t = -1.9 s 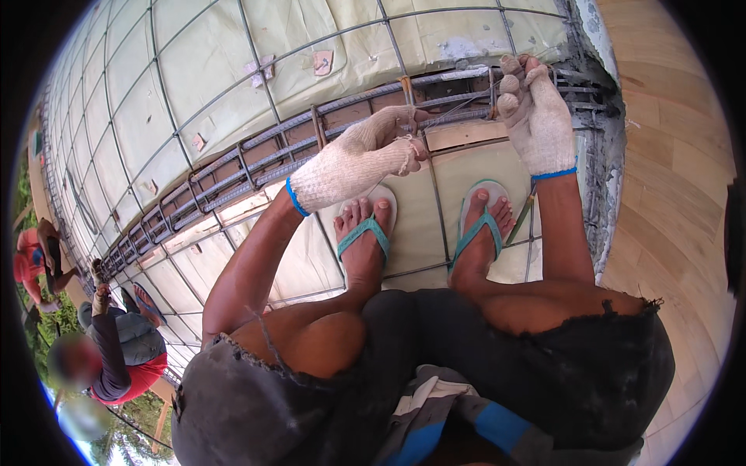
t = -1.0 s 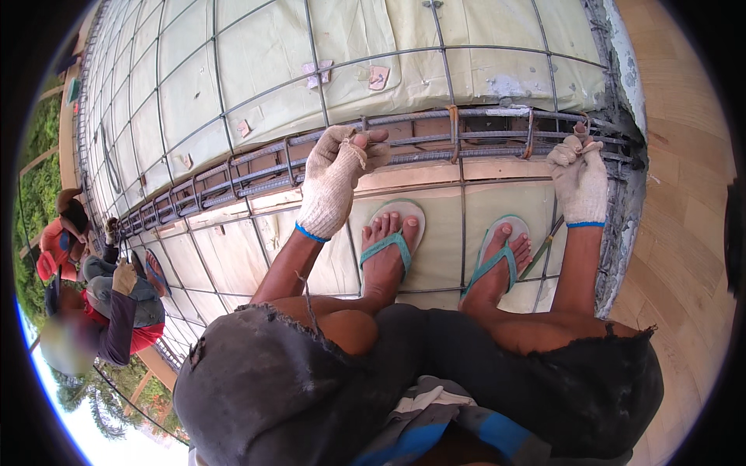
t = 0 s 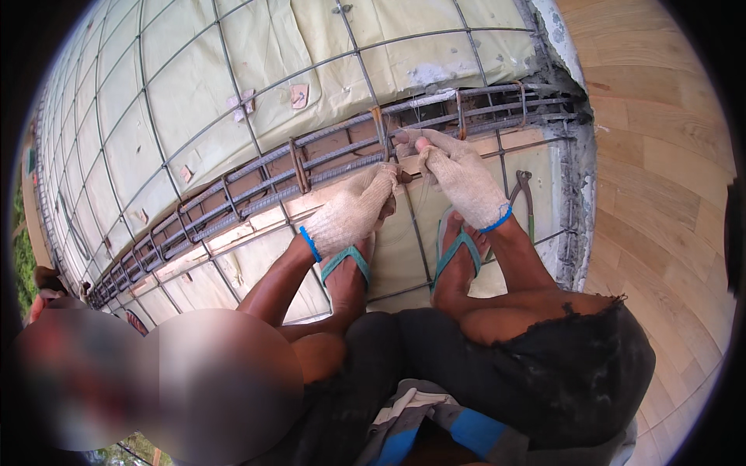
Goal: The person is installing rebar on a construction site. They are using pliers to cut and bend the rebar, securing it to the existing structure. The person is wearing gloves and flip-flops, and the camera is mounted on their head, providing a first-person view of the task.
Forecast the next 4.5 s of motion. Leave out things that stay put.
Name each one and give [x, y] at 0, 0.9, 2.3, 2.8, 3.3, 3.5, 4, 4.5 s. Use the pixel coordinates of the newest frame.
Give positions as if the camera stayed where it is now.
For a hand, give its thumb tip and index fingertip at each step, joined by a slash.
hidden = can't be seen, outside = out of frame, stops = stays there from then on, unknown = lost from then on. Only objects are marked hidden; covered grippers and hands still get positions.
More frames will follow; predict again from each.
short piece of thin tie wire: [406, 157] [406, 135] [389, 214] [394, 212] [386, 189] [387, 183] [380, 203] [377, 224]
left hand: [393, 169]/[404, 188] [362, 153]/[392, 149] [365, 249]/[377, 231] [362, 239]/[370, 224] [356, 193]/[355, 165] [335, 157]/[341, 144] [342, 153]/[379, 149] [304, 144]/[319, 167]
right hand: [415, 142]/[398, 141] [441, 113]/[420, 120] [407, 220]/[404, 209] [426, 221]/[412, 200] [431, 203]/[410, 186] [434, 208]/[414, 187] [414, 225]/[407, 215] [406, 256]/[381, 232]

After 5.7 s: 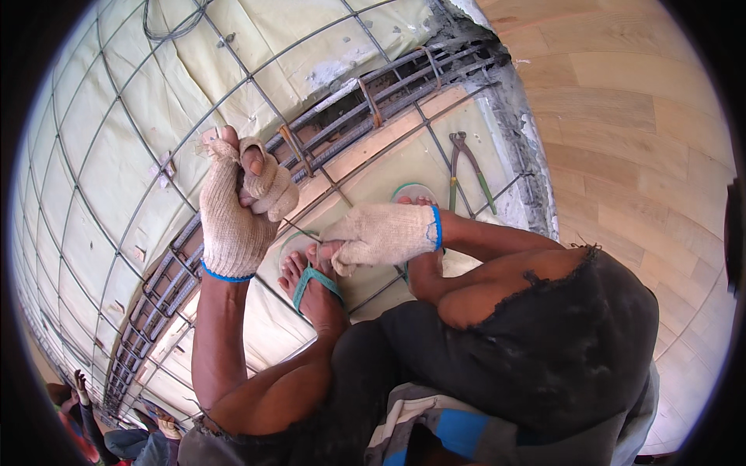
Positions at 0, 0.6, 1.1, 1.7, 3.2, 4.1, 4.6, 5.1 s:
short piece of thin tie wire: [298, 230] [300, 188] [299, 231] [309, 191] [324, 237] [315, 230] [316, 270] [299, 257]
left hand: [214, 131]/[248, 172] [221, 153]/[235, 168] [224, 133]/[238, 156] [228, 130]/[275, 112] [285, 181]/[305, 188] [259, 176]/[290, 185] [313, 229]/[318, 257] [343, 254]/[338, 250]
right hand: [335, 257]/[331, 251] [334, 197]/[320, 172] [344, 276]/[321, 259] [338, 219]/[323, 228] [355, 252]/[348, 238] [337, 238]/[323, 214] [337, 281]/[330, 275] [335, 290]/[316, 276]

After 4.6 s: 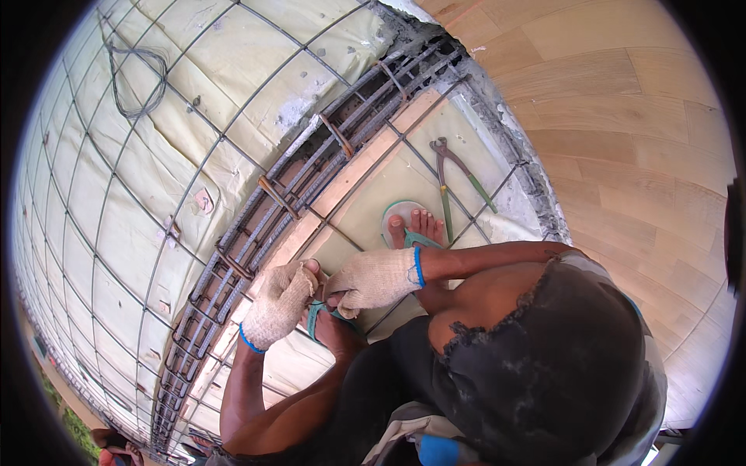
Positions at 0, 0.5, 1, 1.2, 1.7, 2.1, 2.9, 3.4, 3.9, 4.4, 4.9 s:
short piece of thin tie wire: [319, 302] [298, 294] [273, 283] [256, 276] [315, 197] [394, 132] [451, 86] [441, 74] [458, 128] [473, 131] [357, 127]
left hand: [308, 266]/[319, 289] [338, 287]/[335, 281] [268, 218]/[284, 241] [229, 205]/[256, 220] [281, 164]/[282, 174] [278, 190]/[283, 140] [274, 185]/[284, 154] [286, 169]/[284, 154] [311, 126]/[308, 149] [306, 127]/[301, 152] [320, 81]/[346, 99]
right hand: [341, 309]/[336, 302] [341, 317]/[323, 306] [324, 297]/[289, 281] [311, 286]/[277, 274] [368, 213]/[333, 189] [425, 152]/[414, 124] [464, 94]/[460, 82] [451, 87]/[443, 90] [472, 152]/[454, 152] [509, 159]/[496, 146] [386, 144]/[371, 125]

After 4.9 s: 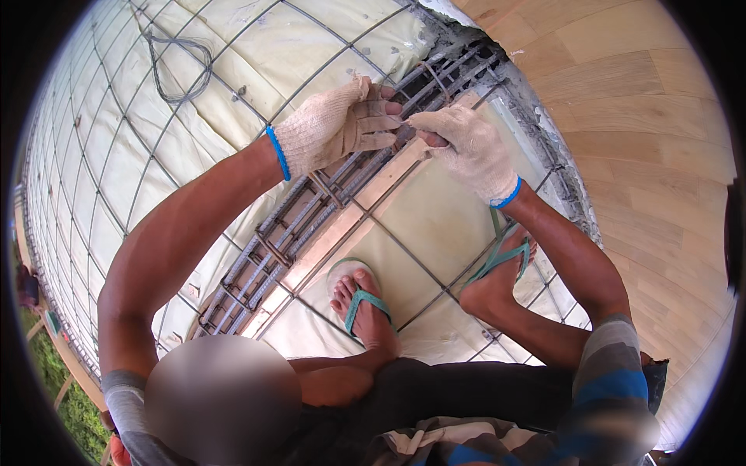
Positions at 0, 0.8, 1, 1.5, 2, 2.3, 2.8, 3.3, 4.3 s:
short piece of thin tie wire: [402, 122] [400, 85] [384, 97] [344, 117] [359, 116] [353, 139] [364, 106] [353, 146] [394, 103]
left hand: [366, 78]/[390, 96] [381, 19]/[400, 29] [418, 29]/[428, 38] [369, 56]/[380, 70] [386, 36]/[408, 61] [396, 66]/[410, 91] [375, 34]/[390, 62] [406, 92]/[382, 127] [399, 54]/[403, 70]
right hand: [429, 140]/[416, 121] [412, 99]/[408, 81] [382, 120]/[382, 120] [374, 147]/[357, 127] [383, 122]/[366, 150] [374, 141]/[359, 169] [383, 126]/[379, 120] [368, 164]/[364, 177] [431, 126]/[421, 108]

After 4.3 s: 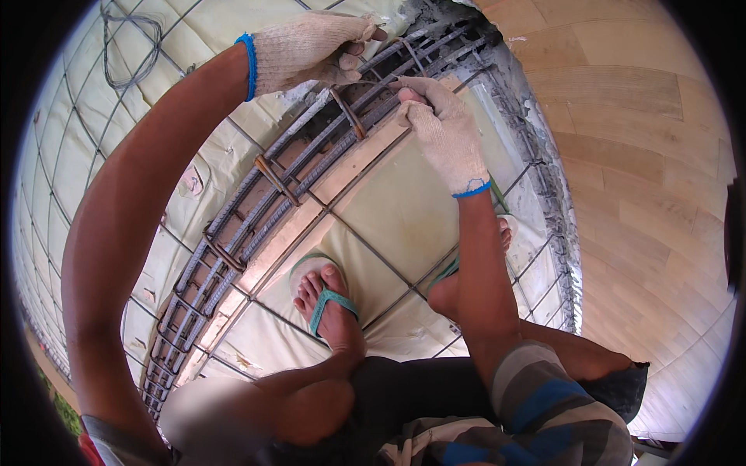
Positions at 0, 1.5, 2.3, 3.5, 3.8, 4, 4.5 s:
short piece of thin tie wire: [367, 82] [407, 79] [400, 81] [404, 75] [470, 58] [470, 50] [419, 69]
left hand: [378, 25]/[381, 45] [391, 20]/[393, 49] [384, 20]/[376, 44] [394, 15]/[401, 41] [371, 34]/[360, 50] [356, 51]/[344, 62] [379, 38]/[366, 42]
right hand: [409, 110]/[398, 89] [444, 88]/[432, 80] [449, 78]/[439, 72] [462, 80]/[443, 76] [490, 61]/[480, 58] [490, 52]/[478, 54] [456, 58]/[438, 65]

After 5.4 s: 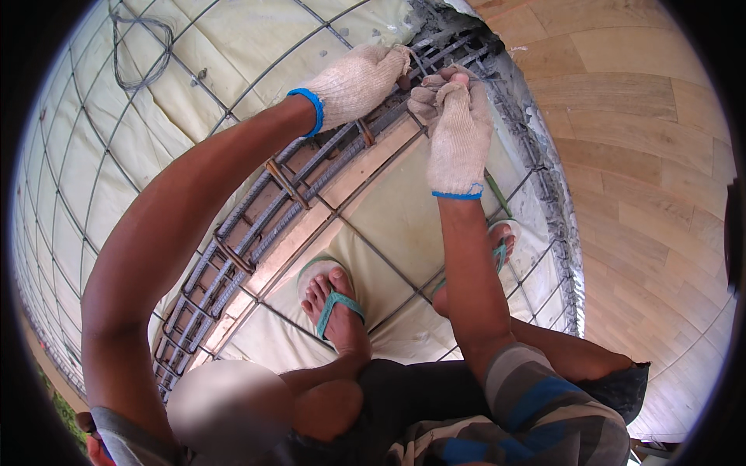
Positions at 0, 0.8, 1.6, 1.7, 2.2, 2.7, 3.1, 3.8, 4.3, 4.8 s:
short piece of thin tie wire: [422, 77] [433, 80] [462, 69] [468, 65] [467, 65] [466, 65] [480, 68] [432, 90] [437, 91] [382, 22]
green-handled pincer pliers: [493, 189] [493, 189] [493, 189] [493, 189] [493, 189] [493, 189] [493, 189] [493, 189] [493, 189] [470, 165]
left hand: [407, 54]/[394, 84] [413, 68]/[410, 84] [392, 63]/[385, 69] [390, 67]/[380, 68] [384, 76]/[375, 79] [381, 56]/[374, 60] [391, 44]/[382, 53] [406, 60]/[415, 68] [410, 56]/[424, 61] [328, 13]/[344, 12]
right hand: [458, 74]/[440, 73] [466, 81]/[450, 78] [488, 75]/[477, 70] [489, 71]/[484, 68] [476, 51]/[477, 51] [474, 70]/[472, 66] [495, 79]/[495, 73] [469, 95]/[461, 86] [472, 104]/[459, 93] [453, 164]/[489, 149]

